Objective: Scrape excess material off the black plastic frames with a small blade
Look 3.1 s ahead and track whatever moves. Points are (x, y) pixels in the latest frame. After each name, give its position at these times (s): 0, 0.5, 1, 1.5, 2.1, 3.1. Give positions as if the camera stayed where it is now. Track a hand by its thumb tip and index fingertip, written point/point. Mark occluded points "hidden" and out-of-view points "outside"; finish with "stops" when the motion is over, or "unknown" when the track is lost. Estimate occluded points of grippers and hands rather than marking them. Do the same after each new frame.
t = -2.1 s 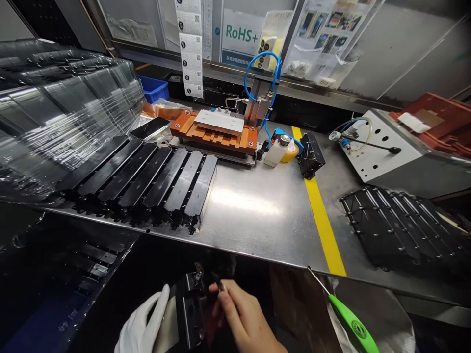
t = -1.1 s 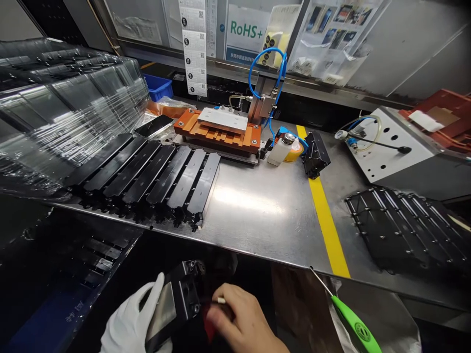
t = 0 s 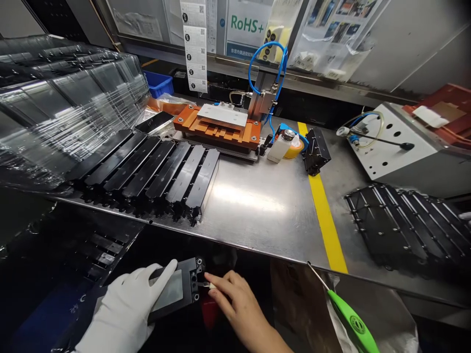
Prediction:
black plastic frame: (147, 299) (142, 300) (139, 302) (148, 300) (157, 298) (155, 300)
small metal blade knife: (211, 285) (221, 282) (219, 285) (215, 291) (210, 309) (211, 302)
left hand: (138, 303)/(172, 262) (131, 312)/(176, 268) (129, 313)/(180, 273) unknown
right hand: (210, 288)/(203, 275) (217, 285)/(209, 271) (216, 288)/(208, 274) (213, 294)/(205, 288) (205, 298)/(202, 323) (206, 298)/(201, 320)

